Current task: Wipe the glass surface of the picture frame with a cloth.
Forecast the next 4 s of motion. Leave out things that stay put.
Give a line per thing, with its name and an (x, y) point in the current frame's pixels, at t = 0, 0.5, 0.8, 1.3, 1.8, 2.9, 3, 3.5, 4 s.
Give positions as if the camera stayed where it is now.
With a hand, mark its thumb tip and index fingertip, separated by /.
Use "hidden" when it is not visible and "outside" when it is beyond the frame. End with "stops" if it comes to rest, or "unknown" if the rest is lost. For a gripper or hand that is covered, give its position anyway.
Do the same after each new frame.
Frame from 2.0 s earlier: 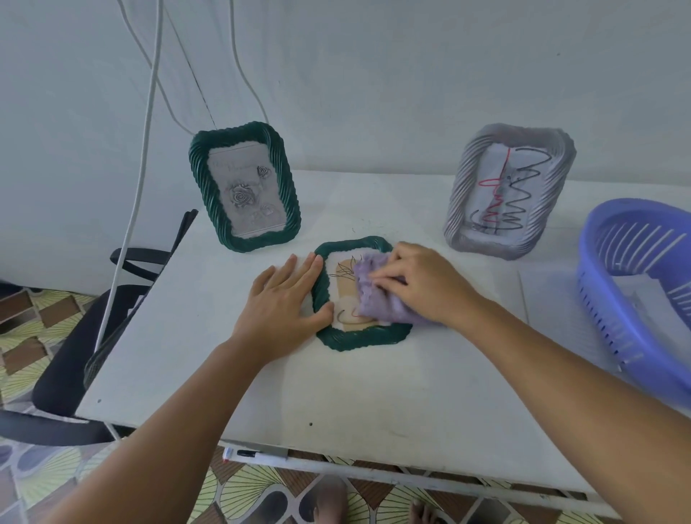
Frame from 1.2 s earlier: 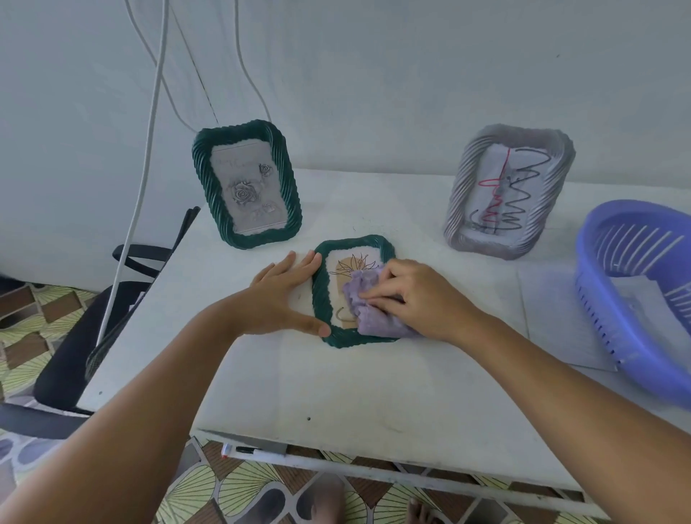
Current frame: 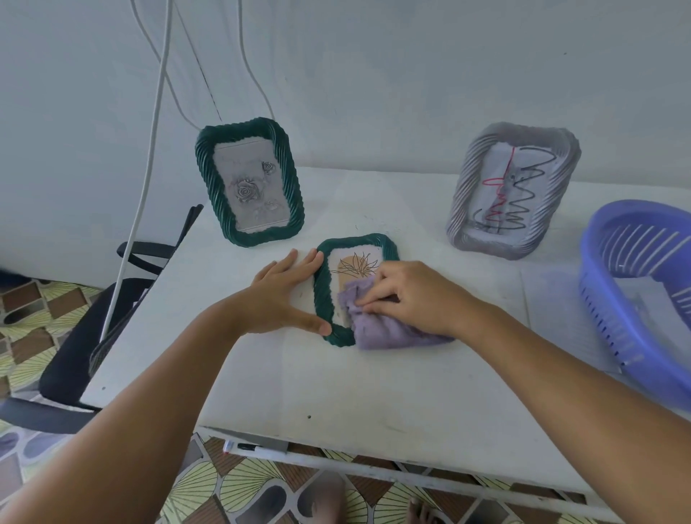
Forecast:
purple cloth: (383, 321) (367, 313) (379, 321) (368, 324) (389, 328) (408, 309) (424, 324) (411, 313) (384, 279)
right hand: (362, 306)/(355, 305) (346, 300)/(340, 301) (354, 309)/(346, 309) (339, 313)/(335, 316) (363, 319)/(358, 317) (383, 290)/(379, 293) (389, 305)/(386, 307) (383, 292)/(380, 292) (383, 252)/(385, 265)

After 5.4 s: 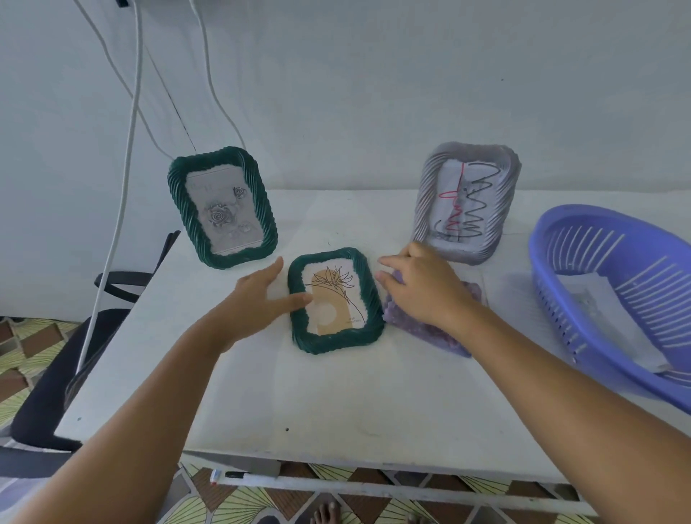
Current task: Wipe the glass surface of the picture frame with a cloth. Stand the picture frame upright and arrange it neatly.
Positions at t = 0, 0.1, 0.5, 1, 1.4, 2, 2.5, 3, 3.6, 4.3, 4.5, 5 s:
green picture frame with orange flower print: (335, 300) (335, 301) (335, 295) (329, 237) (331, 217) (333, 184) (334, 193) stops
green picture frame with gray sketch: (222, 207) (222, 207) (222, 207) (222, 207) (222, 207) (222, 207) (222, 207) (222, 207) (222, 207) (225, 208) (235, 212) (277, 242)
purple cloth: (428, 316) (427, 300) stops
left hand: (312, 294)/(283, 257) (310, 290)/(283, 268) (305, 289)/(287, 265) (300, 243)/(278, 199) (303, 223)/(281, 175) (306, 198)/(290, 148) (309, 206)/(287, 160) (308, 209)/(283, 162) (259, 223)/(237, 187) (198, 221)/(164, 180) (200, 223)/(173, 179) (234, 254)/(218, 205)
right hand: (378, 271)/(379, 262) (368, 278)/(381, 276) (356, 287)/(367, 255) (355, 250)/(373, 190) (352, 237)/(377, 169) (351, 206)/(373, 141) (353, 212)/(376, 151) (351, 213)/(375, 157) (327, 222)/(335, 165) (249, 214)/(251, 149) (263, 214)/(268, 154) (308, 243)/(311, 186)

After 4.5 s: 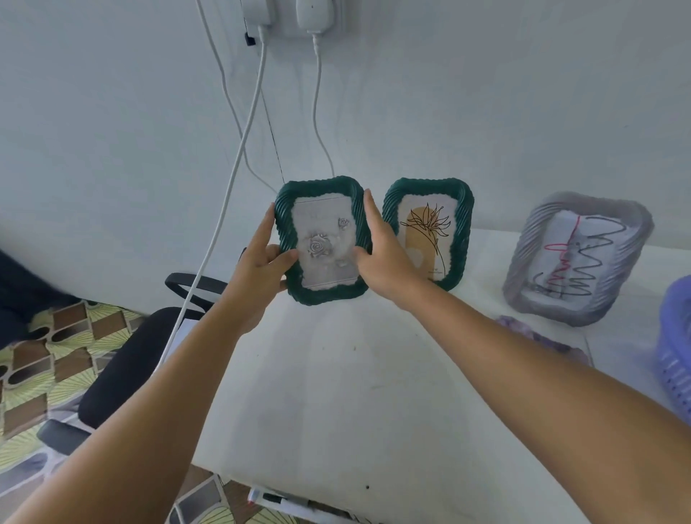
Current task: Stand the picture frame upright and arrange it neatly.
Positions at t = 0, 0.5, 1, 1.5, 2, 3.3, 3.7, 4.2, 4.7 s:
green picture frame with gray sketch: (324, 241) (366, 278) (402, 305) (407, 327) (410, 353) stops
purple cloth: (543, 341) (543, 341) (543, 341) (543, 341) (547, 388) (434, 370) (434, 387) (437, 406) (447, 389)
left hand: (295, 251)/(275, 206) (331, 289)/(319, 237) (371, 302)/(359, 257) (381, 316)/(365, 291) (382, 342)/(362, 323) (384, 400)/(370, 317) stops
right hand: (354, 247)/(367, 189) (401, 284)/(412, 226) (438, 304)/(445, 249) (460, 305)/(459, 271) (497, 378)/(506, 364) (408, 345)/(411, 348) (398, 361)/(404, 364) (394, 383)/(402, 388) (416, 365)/(422, 367)

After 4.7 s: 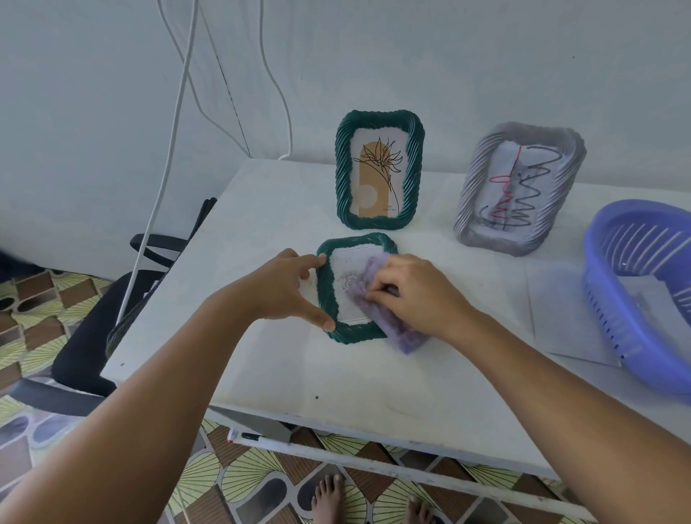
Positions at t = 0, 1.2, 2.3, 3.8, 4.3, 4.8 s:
green picture frame with gray sketch: (362, 287) (365, 287) (351, 256) (254, 166) (256, 174) (255, 175)
purple cloth: (388, 307) (457, 291) (465, 281) stops
left hand: (334, 325)/(325, 254) (336, 327)/(326, 255) (321, 256)/(289, 217) (229, 180)/(199, 119) (233, 189)/(197, 125) (235, 189)/(191, 134)
right hand: (366, 294)/(373, 296) (446, 271)/(451, 277) (380, 234)/(383, 199) (273, 179)/(283, 110) (276, 184)/(290, 122) (293, 188)/(307, 123)

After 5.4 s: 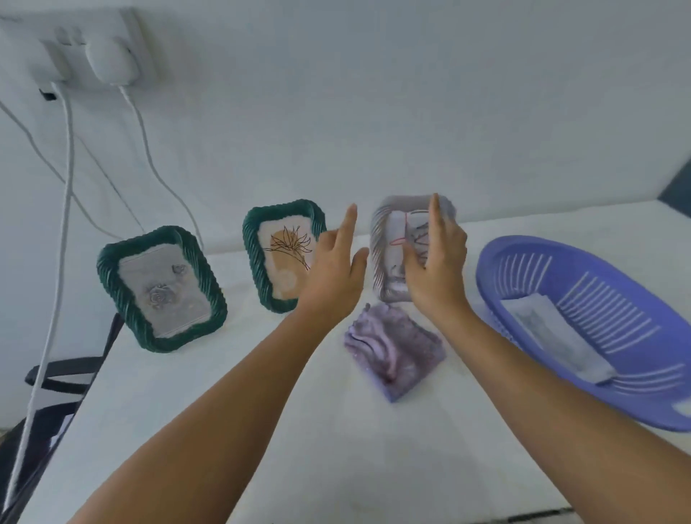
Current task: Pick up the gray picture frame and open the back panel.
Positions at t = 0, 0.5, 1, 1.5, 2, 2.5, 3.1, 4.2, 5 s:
gray picture frame: (411, 246) (405, 247) (386, 262) (365, 279) (302, 299) (289, 368) (293, 381) (294, 382) (289, 378)
left hand: (363, 244)/(351, 203) (375, 249)/(372, 196) (356, 264)/(350, 213) (331, 286)/(322, 234) (297, 268)/(277, 254) (234, 334)/(258, 331) (241, 349)/(233, 338) (234, 344)/(243, 338) (235, 379)/(224, 360)
right hand: (410, 241)/(438, 198) (431, 263)/(456, 208) (420, 273)/(436, 219) (396, 289)/(406, 233) (303, 331)/(301, 267) (296, 341)/(308, 290) (305, 341)/(313, 323) (309, 323)/(309, 329) (317, 350)/(310, 325)

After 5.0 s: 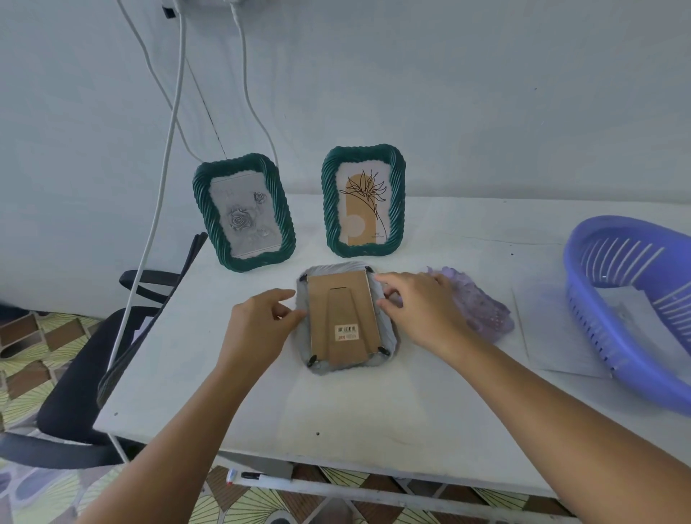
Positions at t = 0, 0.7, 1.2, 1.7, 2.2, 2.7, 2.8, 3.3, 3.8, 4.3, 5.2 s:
brown cardboard back panel: (343, 318) (343, 318) (343, 318) (343, 318) (343, 318) (338, 318) (338, 318) (336, 318) (340, 308) (345, 298) (430, 307)
left hand: (299, 306)/(290, 289) (320, 380)/(315, 356) (319, 378)/(318, 363) (320, 374)/(318, 360) (298, 295)/(297, 279) (296, 299)/(299, 282) (296, 298)/(300, 283) (297, 296)/(298, 279) (308, 280)/(299, 255) (314, 274)/(308, 248) (294, 295)/(300, 283)
right hand: (377, 297)/(373, 273) (377, 366)/(377, 340) (377, 365)/(376, 341) (377, 364)/(372, 345) (373, 301)/(371, 283) (320, 300)/(341, 279) (315, 309)/(341, 282) (320, 308)/(348, 282) (319, 297)/(353, 271) (339, 283)/(373, 236) (426, 297)/(445, 261)

